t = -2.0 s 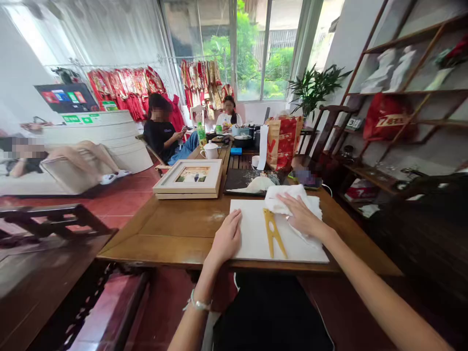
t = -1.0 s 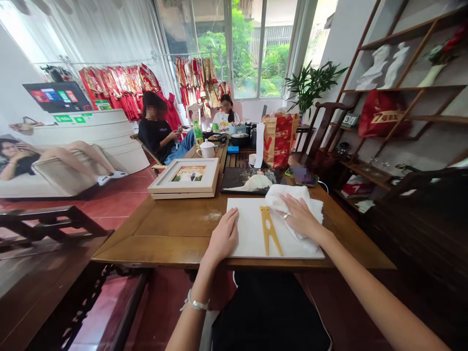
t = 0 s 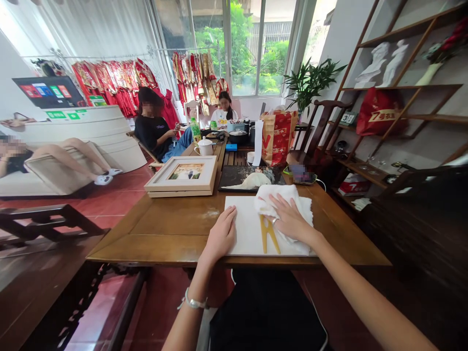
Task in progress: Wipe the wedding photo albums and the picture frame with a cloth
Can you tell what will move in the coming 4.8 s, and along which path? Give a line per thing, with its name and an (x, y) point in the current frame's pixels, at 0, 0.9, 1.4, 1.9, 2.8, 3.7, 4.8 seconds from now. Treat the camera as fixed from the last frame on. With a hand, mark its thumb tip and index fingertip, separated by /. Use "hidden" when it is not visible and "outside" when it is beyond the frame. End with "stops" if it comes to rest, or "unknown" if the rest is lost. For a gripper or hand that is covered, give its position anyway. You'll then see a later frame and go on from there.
white cloth: (284, 206) (279, 203) (277, 248) (269, 206) (261, 236) (241, 201) (285, 241)
left hand: (232, 222)/(239, 211) (233, 222)/(239, 211) (232, 223)/(239, 212) (232, 222)/(239, 211) (232, 215)/(237, 209) (235, 223)/(240, 222) (234, 222)/(237, 212)
right hand: (266, 214)/(261, 198) (261, 210)/(257, 198) (287, 283)/(252, 255) (255, 222)/(247, 202) (242, 266)/(232, 231) (226, 212)/(220, 205) (285, 264)/(258, 248)

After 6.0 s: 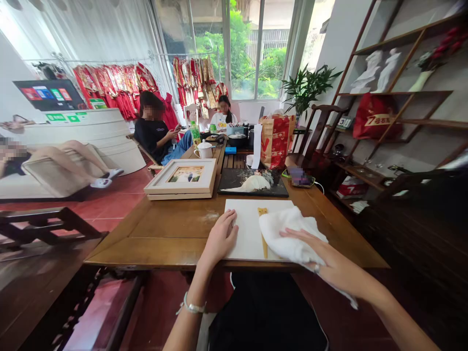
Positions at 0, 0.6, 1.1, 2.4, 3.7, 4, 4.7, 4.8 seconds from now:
white cloth: (292, 238) (289, 223) (289, 219) (267, 258) (277, 207) (292, 245) (270, 209) (268, 218)
right hand: (305, 261)/(284, 235) (291, 249)/(268, 223) (281, 231)/(270, 209) (275, 299)/(238, 257) (278, 226)/(264, 211) (308, 274)/(278, 246) (269, 232)/(251, 211) (277, 249)/(250, 226)

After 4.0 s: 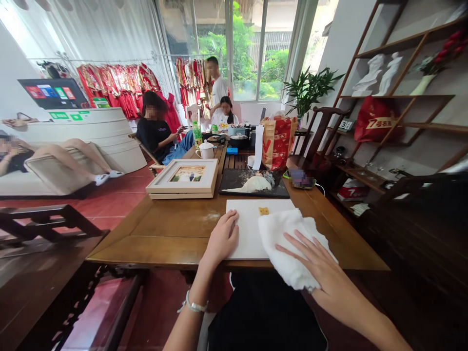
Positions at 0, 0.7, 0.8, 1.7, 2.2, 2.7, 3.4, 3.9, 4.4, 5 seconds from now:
white cloth: (292, 246) (271, 209) (268, 218) (265, 225) (266, 219) (242, 200) (271, 240) (292, 205) (300, 237) (270, 217)
left hand: (236, 226)/(240, 216) (236, 227)/(240, 216) (236, 226)/(240, 216) (233, 219)/(241, 216) (237, 226)/(239, 216) (237, 226)/(243, 217) (237, 226)/(240, 215) (236, 226)/(239, 215) (236, 226)/(240, 215) (232, 217)/(236, 211)
right hand: (308, 275)/(278, 246) (270, 233)/(252, 212) (277, 250)/(251, 226) (254, 251)/(239, 225) (270, 239)/(257, 222) (236, 210)/(230, 207) (292, 270)/(263, 243) (286, 221)/(275, 206) (307, 259)/(291, 237) (265, 246)/(246, 222)

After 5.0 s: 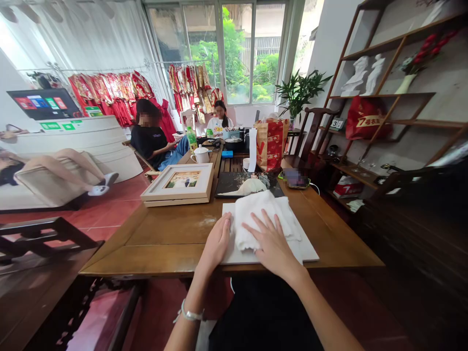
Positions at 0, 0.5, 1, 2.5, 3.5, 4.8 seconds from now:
white cloth: (265, 219) (259, 222) (238, 241) (169, 246) stops
white wedding photo panel with yellow stand: (268, 234) (268, 234) (268, 234) (334, 208) (294, 259) hidden
dark wedding photo panel: (249, 184) (249, 184) (249, 184) (230, 182) (239, 175) (199, 166)
left hand: (228, 221)/(232, 215) (230, 223)/(232, 215) (216, 228)/(208, 212) (238, 186)/(224, 183) (222, 174)/(210, 170) (167, 178)/(151, 175)
right hand: (262, 249)/(242, 226) (275, 255)/(252, 233) (263, 280)/(247, 250) (354, 221)/(350, 211) (317, 235)/(310, 233) unknown

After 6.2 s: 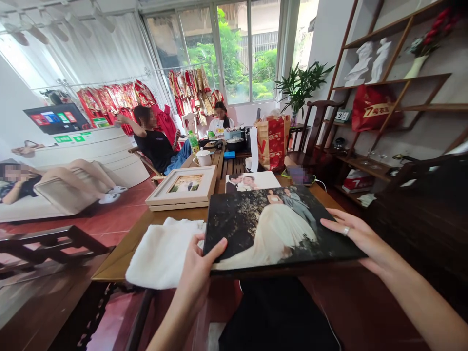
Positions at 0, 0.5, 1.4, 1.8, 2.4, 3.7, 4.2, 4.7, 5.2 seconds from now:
white cloth: (167, 253) (167, 253) (167, 253) (173, 252) (243, 252) (324, 230) (319, 227) (314, 221) (314, 221)
left hand: (227, 237)/(211, 238) (241, 246)/(229, 241) (212, 253)/(207, 235) (162, 259)/(155, 258) (220, 219)/(218, 209) (225, 219)/(218, 213) (240, 231)/(227, 214) (239, 231)/(231, 214) (237, 232)/(236, 214)
right hand: (319, 221)/(315, 209) (311, 233)/(313, 224) (306, 225)/(311, 225) (302, 238)/(298, 224) (300, 265)/(332, 250) (335, 248)/(318, 222) (333, 246)/(319, 230) (328, 239)/(308, 215) (328, 241)/(307, 216)

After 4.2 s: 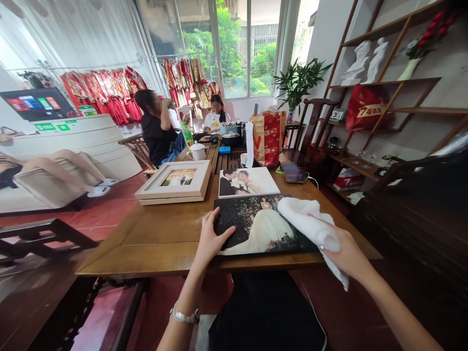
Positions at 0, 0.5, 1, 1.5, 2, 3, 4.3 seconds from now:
white cloth: (310, 223) (306, 217) (305, 217) (294, 201) (298, 200) (298, 229) (287, 200)
left hand: (232, 226)/(220, 209) (231, 226)/(224, 209) (229, 227)/(229, 209) stops
right hand: (322, 242)/(310, 226) (318, 235)/(300, 211) (318, 236)/(299, 212) (291, 211)/(276, 197) (303, 213)/(295, 200) (299, 249)/(276, 230) (288, 212)/(269, 197)

